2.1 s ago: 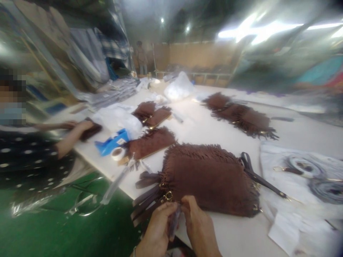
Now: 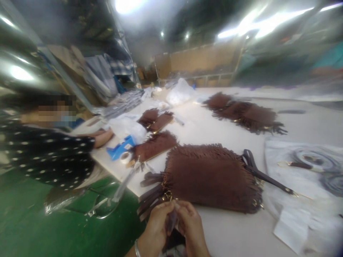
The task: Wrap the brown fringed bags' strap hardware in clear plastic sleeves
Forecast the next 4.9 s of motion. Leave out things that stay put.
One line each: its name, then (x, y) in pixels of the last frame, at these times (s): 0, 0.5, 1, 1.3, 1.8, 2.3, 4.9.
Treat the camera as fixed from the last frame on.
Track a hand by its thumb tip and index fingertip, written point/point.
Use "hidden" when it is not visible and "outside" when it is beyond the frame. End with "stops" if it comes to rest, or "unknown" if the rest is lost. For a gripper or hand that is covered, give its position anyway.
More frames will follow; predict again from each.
short clear plastic sleeve on zipper pull: (172, 220) (174, 219) (177, 223) (175, 222) (178, 218) (176, 227) (177, 222)
right hand: (178, 203)/(177, 206) (179, 207)/(176, 206) (180, 209)/(176, 203) (180, 210)/(176, 204) (180, 219)/(178, 206) (175, 216)/(172, 208) outside

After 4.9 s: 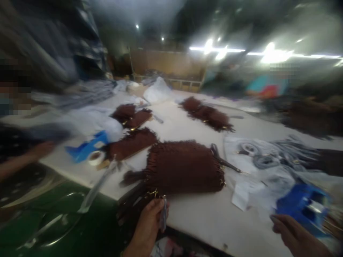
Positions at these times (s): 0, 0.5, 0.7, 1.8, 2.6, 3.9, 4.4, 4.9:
right hand: (256, 217)/(254, 214) (168, 200)/(163, 206) (166, 202)/(162, 207) (168, 202)/(162, 199) (164, 212)/(162, 208) (222, 205)/(215, 204) (245, 212)/(239, 203) (243, 207)/(244, 210)

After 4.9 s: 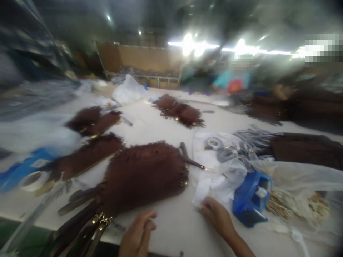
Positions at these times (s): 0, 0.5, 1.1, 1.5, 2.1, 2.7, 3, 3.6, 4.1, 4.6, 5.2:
long clear plastic sleeve: hidden (195, 211) outside (75, 244) outside outside outside outside outside outside outside
left hand: (162, 221)/(166, 210) (188, 206)/(194, 195) outside (74, 239)/(77, 241) outside outside outside outside outside outside outside
right hand: (203, 206)/(204, 209) (202, 227)/(208, 235) (88, 252)/(91, 252) (79, 237)/(101, 216) outside/(78, 256) outside outside/(71, 250) outside outside outside (71, 252)/(85, 243)

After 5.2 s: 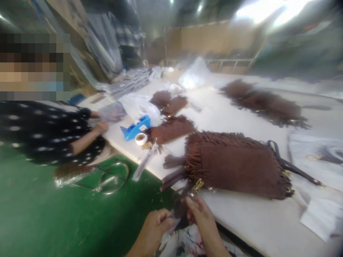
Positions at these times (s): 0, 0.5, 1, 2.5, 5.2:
long clear plastic sleeve: (171, 223) (181, 214) (187, 204) (191, 204) (199, 205)
brown wrist strap with gold clasp: (180, 211) (185, 206) (188, 203) (190, 206) (198, 208)
left hand: (175, 219)/(173, 228) (186, 199)/(188, 207) (201, 182)/(202, 188) (203, 187)/(200, 192) (189, 184)/(188, 181)
right hand: (187, 199)/(185, 197) (195, 191)/(193, 195) (201, 196)/(195, 191) (206, 194)/(203, 195) unknown

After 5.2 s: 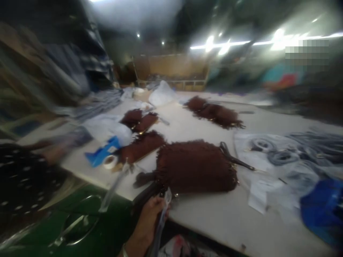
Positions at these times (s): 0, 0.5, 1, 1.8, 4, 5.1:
long clear plastic sleeve: (162, 220) (158, 215) (155, 228) (155, 224) (162, 211) (161, 217)
brown wrist strap with gold clasp: (161, 224) (157, 218) (154, 233) (153, 228) (161, 214) (160, 222)
left hand: (151, 202)/(152, 198) (163, 206)/(162, 210) (163, 203)/(162, 206) (162, 202)/(164, 206) (162, 194)/(164, 199) (159, 205)/(162, 203)

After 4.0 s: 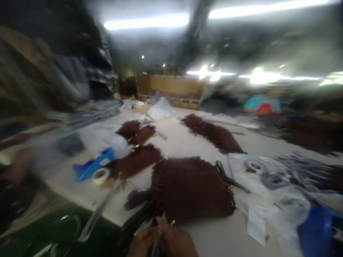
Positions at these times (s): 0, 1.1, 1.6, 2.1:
long clear plastic sleeve: (158, 241) (157, 248) (158, 250) (158, 252)
brown wrist strap with gold clasp: (157, 244) (155, 255) (156, 256) outside
left hand: (159, 218)/(160, 224) (155, 232)/(158, 230) (158, 235)/(157, 237) (163, 236)/(160, 241)
right hand: (163, 234)/(158, 229) (159, 233)/(157, 242) (161, 234)/(160, 241) (161, 236)/(161, 236)

